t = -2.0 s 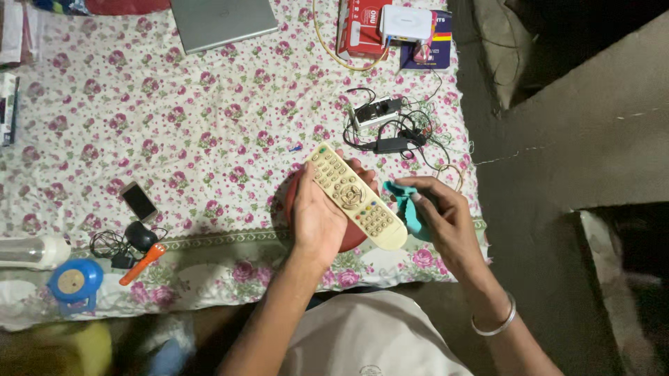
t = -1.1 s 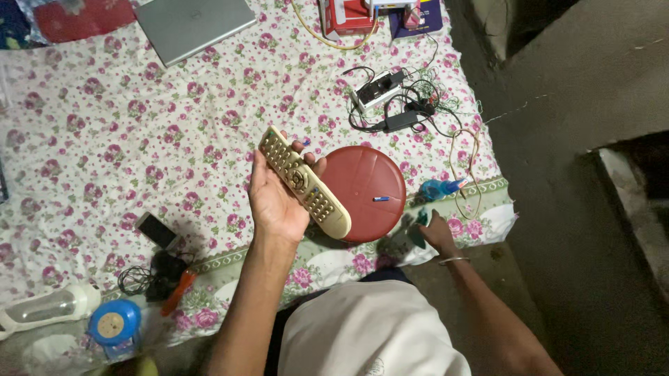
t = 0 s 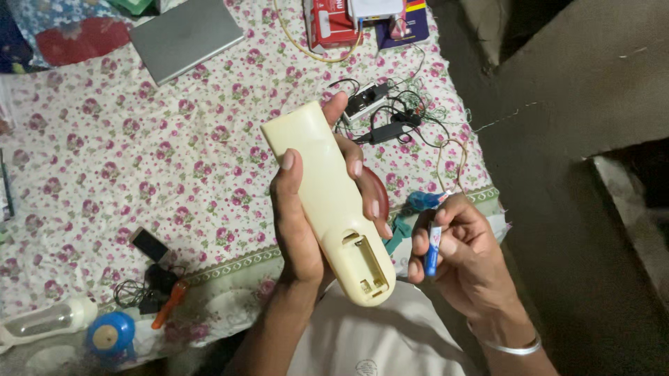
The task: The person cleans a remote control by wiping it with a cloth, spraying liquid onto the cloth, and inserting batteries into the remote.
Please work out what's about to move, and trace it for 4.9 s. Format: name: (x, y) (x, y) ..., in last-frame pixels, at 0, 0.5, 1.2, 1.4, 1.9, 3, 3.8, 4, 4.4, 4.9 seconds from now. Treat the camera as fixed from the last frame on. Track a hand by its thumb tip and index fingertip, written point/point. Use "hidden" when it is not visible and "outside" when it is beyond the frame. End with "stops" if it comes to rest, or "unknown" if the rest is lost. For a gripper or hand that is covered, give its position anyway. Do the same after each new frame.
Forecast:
cream remote control: (328, 202) (323, 223) (307, 226) (328, 227) (321, 237) (327, 250) (316, 288) (315, 287) (317, 289) (314, 267)
blue and white battery: (433, 251) (442, 361) (437, 270) (448, 261) (403, 323) (403, 310) (406, 323) (404, 320) (401, 326) (391, 322)
left hand: (286, 150)/(340, 104) (269, 184)/(344, 107) (251, 177)/(316, 113) (267, 173)/(320, 116) (267, 195)/(317, 124) (288, 228)/(327, 135) (288, 327)/(313, 161) (282, 322)/(310, 161) (286, 324)/(311, 173) (260, 257)/(319, 166)
right hand: (446, 236)/(440, 220) (460, 361)/(457, 324) (452, 255)/(428, 243) (468, 249)/(451, 235) (407, 325)/(426, 299) (417, 327)/(431, 301) (416, 326)/(432, 309) (415, 328)/(429, 309) (406, 328)/(420, 313) (407, 336)/(424, 323)

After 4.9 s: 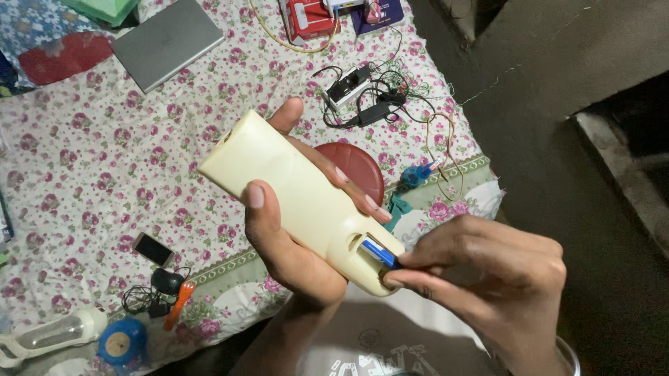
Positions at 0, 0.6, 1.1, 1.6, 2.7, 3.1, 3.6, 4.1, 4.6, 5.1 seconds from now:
cream remote control: (300, 204) (318, 197) (317, 191) (278, 156) (221, 122) (231, 119) (230, 121) (321, 132) (375, 91) (388, 112)
blue and white battery: (379, 253) (368, 242) (362, 231) (323, 201) (254, 149) (263, 144) (272, 155) (369, 196) (453, 196) (472, 228)
blue and white battery: hidden hidden hidden hidden hidden hidden (328, 143) (452, 194) (548, 161) hidden
left hand: (244, 186)/(296, 113) (264, 164)/(311, 108) (279, 159)/(319, 111) (238, 123)/(279, 80) (157, 87)/(212, 63) (170, 81)/(225, 59) (152, 77)/(225, 53) (238, 64)/(335, 36) outside (252, 53)/(440, 40)
right hand: (398, 270)/(412, 254) (373, 259)/(363, 243) (365, 245)/(350, 227) (344, 193)/(326, 195) (269, 82)/(262, 73) (262, 101)/(251, 91) (335, 136)/(328, 125) (467, 201)/(451, 181) (552, 164)/(525, 175) (474, 309)/(493, 304)

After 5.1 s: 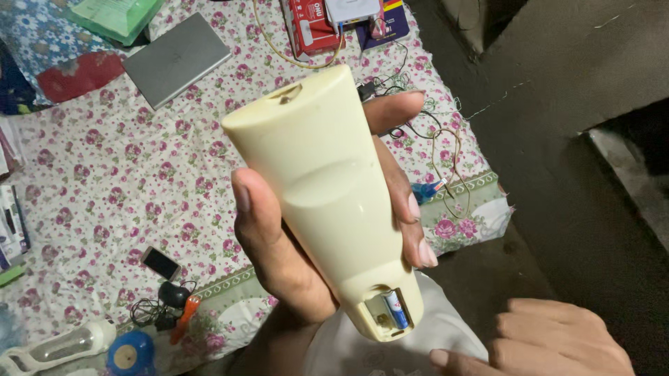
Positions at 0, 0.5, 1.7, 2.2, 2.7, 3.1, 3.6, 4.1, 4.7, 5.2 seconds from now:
cream remote control: (337, 207) (353, 219) (304, 205) (358, 222) (347, 214) (326, 193) (331, 197) (343, 198) (336, 195) (341, 200)
blue and white battery: (396, 310) (407, 319) (376, 302) (396, 310) (404, 302) (384, 281) (377, 274) (384, 261) (378, 271) (374, 279)
blue and white battery: hidden hidden hidden hidden hidden (505, 232) (430, 248) (394, 270) (371, 275) (369, 278)
left hand: (223, 177)/(389, 138) (250, 209)/(413, 139) (193, 184)/(335, 118) (287, 223)/(394, 142) (263, 210)/(388, 147) (244, 149)/(365, 116) (260, 154)/(366, 122) (284, 157)/(374, 122) (274, 155)/(368, 128) (279, 148)/(370, 130)
right hand: (436, 354)/(452, 352) (412, 329)/(399, 320) (432, 343)/(434, 316) (408, 326)/(400, 315) (405, 321)/(402, 307) (519, 216)/(496, 256) (445, 234)/(425, 210) (417, 280)/(424, 253) (372, 271)/(375, 250) (379, 277)/(363, 248)

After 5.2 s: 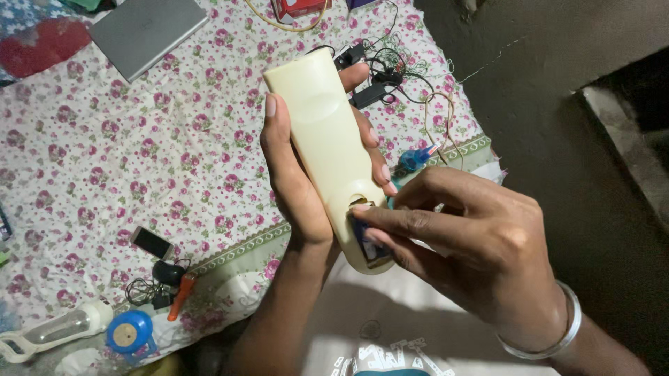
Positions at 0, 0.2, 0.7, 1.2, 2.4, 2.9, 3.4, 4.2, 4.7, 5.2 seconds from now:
cream remote control: (332, 160) (332, 164) (344, 165) (355, 166) (348, 161) (344, 160) (344, 161) (230, 123) (277, 134) (273, 131)
blue and white battery: (371, 241) (369, 244) (384, 250) (390, 252) (390, 233) (382, 223) (376, 213) (281, 171) (309, 179) (307, 179)
blue and white battery: (366, 239) (351, 242) (368, 248) (375, 249) (377, 240) (369, 227) (365, 215) (271, 177) (300, 183) (296, 184)
cream battery cover: hidden hidden hidden hidden hidden hidden hidden (317, 190) (330, 185) (350, 179)
left hand: (260, 103)/(360, 80) (261, 95)/(362, 78) (271, 93)/(379, 80) (287, 97)/(391, 81) (278, 102)/(377, 77) (277, 103)/(369, 75) (286, 105)/(366, 86) (154, 85)/(234, 46) (213, 84)/(289, 63) (208, 75)/(286, 53)
right hand: (377, 238)/(359, 208) (378, 313)/(351, 215) (374, 293)/(367, 212) (384, 286)/(383, 238) (404, 244)/(376, 255) (376, 248)/(364, 249) (366, 230)/(353, 230) (351, 174)/(353, 171) (302, 103)/(298, 69) (319, 144)/(315, 143)

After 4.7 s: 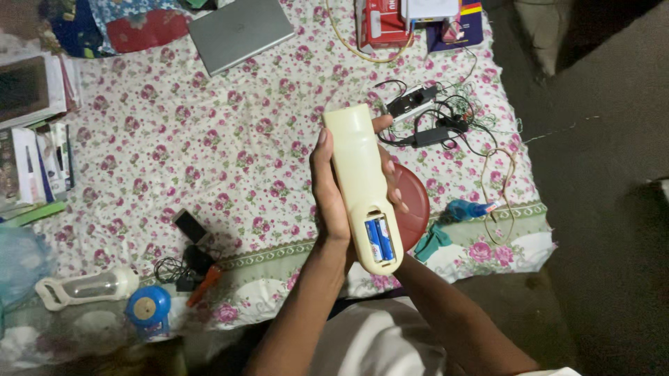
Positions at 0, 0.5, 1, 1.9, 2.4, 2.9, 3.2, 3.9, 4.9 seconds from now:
cream remote control: (363, 188) (367, 177) (390, 190) (419, 230) (428, 238) (427, 269) (440, 278) (356, 226) (379, 225)
blue and white battery: (385, 239) (384, 240) (395, 240) (411, 267) (421, 271) (410, 292) (426, 306) (362, 242) hidden
blue and white battery: (374, 241) (372, 242) (382, 241) (397, 267) (408, 272) (402, 292) (419, 307) (358, 243) hidden
cream battery cover: (386, 235) (418, 242) (474, 255) (495, 303) (498, 278) (497, 252) (460, 246) (478, 244) (428, 238)
left hand: (319, 132)/(389, 122) (317, 124)/(390, 114) (328, 128)/(401, 115) (341, 142)/(422, 128) (351, 147)/(428, 134) (391, 198)/(421, 191) (430, 232)/(430, 211) (348, 201)/(348, 201) (390, 212)/(409, 220)
right hand: (386, 157)/(392, 127) (381, 188)/(376, 185) (480, 247)/(480, 240) (511, 274)/(493, 277) (496, 262)/(484, 254) (495, 246)/(476, 231) (465, 238)/(459, 235) (480, 243)/(480, 242) (431, 239)/(426, 237)

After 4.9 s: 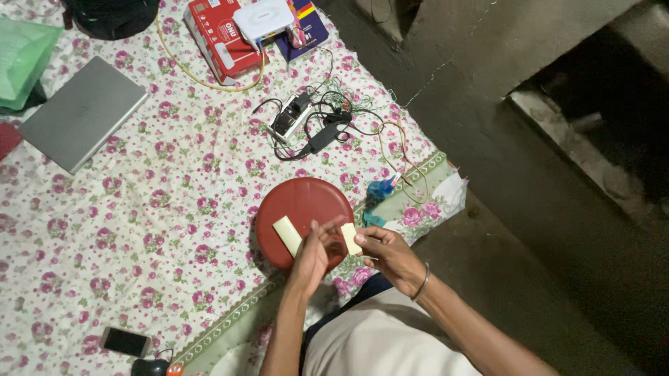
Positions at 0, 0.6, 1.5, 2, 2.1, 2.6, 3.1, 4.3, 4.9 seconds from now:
cream battery cover: (351, 239) (316, 233) (306, 211) (349, 226) (357, 228) (384, 243) (394, 242) (365, 234) (346, 232)
blue spray bottle: (380, 189) (380, 189) (399, 240) (450, 284) (456, 291) (472, 299) (480, 299) (443, 207) (388, 191)
left hand: (315, 226)/(337, 225) (311, 242)/(315, 226) (298, 221)/(305, 199) (341, 237)/(349, 213) (350, 236)/(357, 213) (376, 252)/(389, 225) (386, 249)/(395, 228) (353, 245)/(369, 220) (336, 241)/(345, 219)
right hand: (358, 236)/(354, 236) (381, 202)/(405, 178) (391, 228)/(374, 189) (426, 279)/(403, 244) (432, 293)/(405, 259) (439, 299)/(417, 258) (441, 305)/(419, 262) (442, 220)/(440, 184) (388, 190)/(385, 177)

